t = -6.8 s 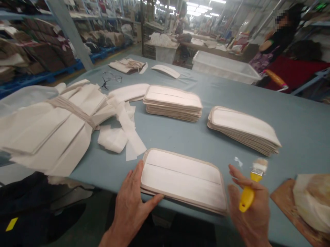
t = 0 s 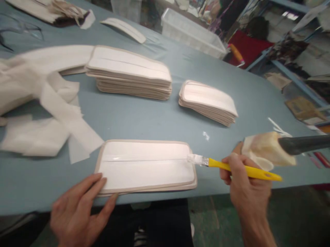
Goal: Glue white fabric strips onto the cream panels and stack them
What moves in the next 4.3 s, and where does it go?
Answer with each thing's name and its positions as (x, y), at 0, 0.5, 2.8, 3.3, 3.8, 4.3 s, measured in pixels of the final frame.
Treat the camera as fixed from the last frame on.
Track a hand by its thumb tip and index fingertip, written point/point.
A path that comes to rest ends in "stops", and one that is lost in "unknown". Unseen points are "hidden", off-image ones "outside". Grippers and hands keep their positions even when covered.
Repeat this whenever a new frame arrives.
yellow-handled glue brush: (232, 167) (125, 169) (231, 163) (227, 171) (235, 184) (137, 163)
left hand: (109, 188)/(102, 179) (105, 192)/(99, 190) unknown
right hand: (227, 153)/(221, 168) (121, 153)/(127, 172) (237, 153)/(228, 163) (228, 159)/(224, 173) (232, 169)/(228, 187) (136, 149)/(139, 166)

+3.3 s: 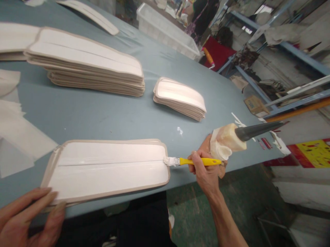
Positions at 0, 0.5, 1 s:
yellow-handled glue brush: (192, 162) (197, 173) (93, 166)
right hand: (193, 151)/(191, 164) (195, 160)/(193, 177) (88, 150)/(98, 169)

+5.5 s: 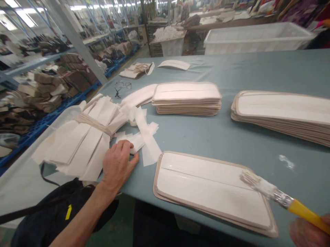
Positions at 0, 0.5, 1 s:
white fabric strip: (131, 143) (114, 133) (150, 164)
left hand: (134, 152)/(132, 148) (96, 131)/(96, 134) (146, 159)/(142, 168)

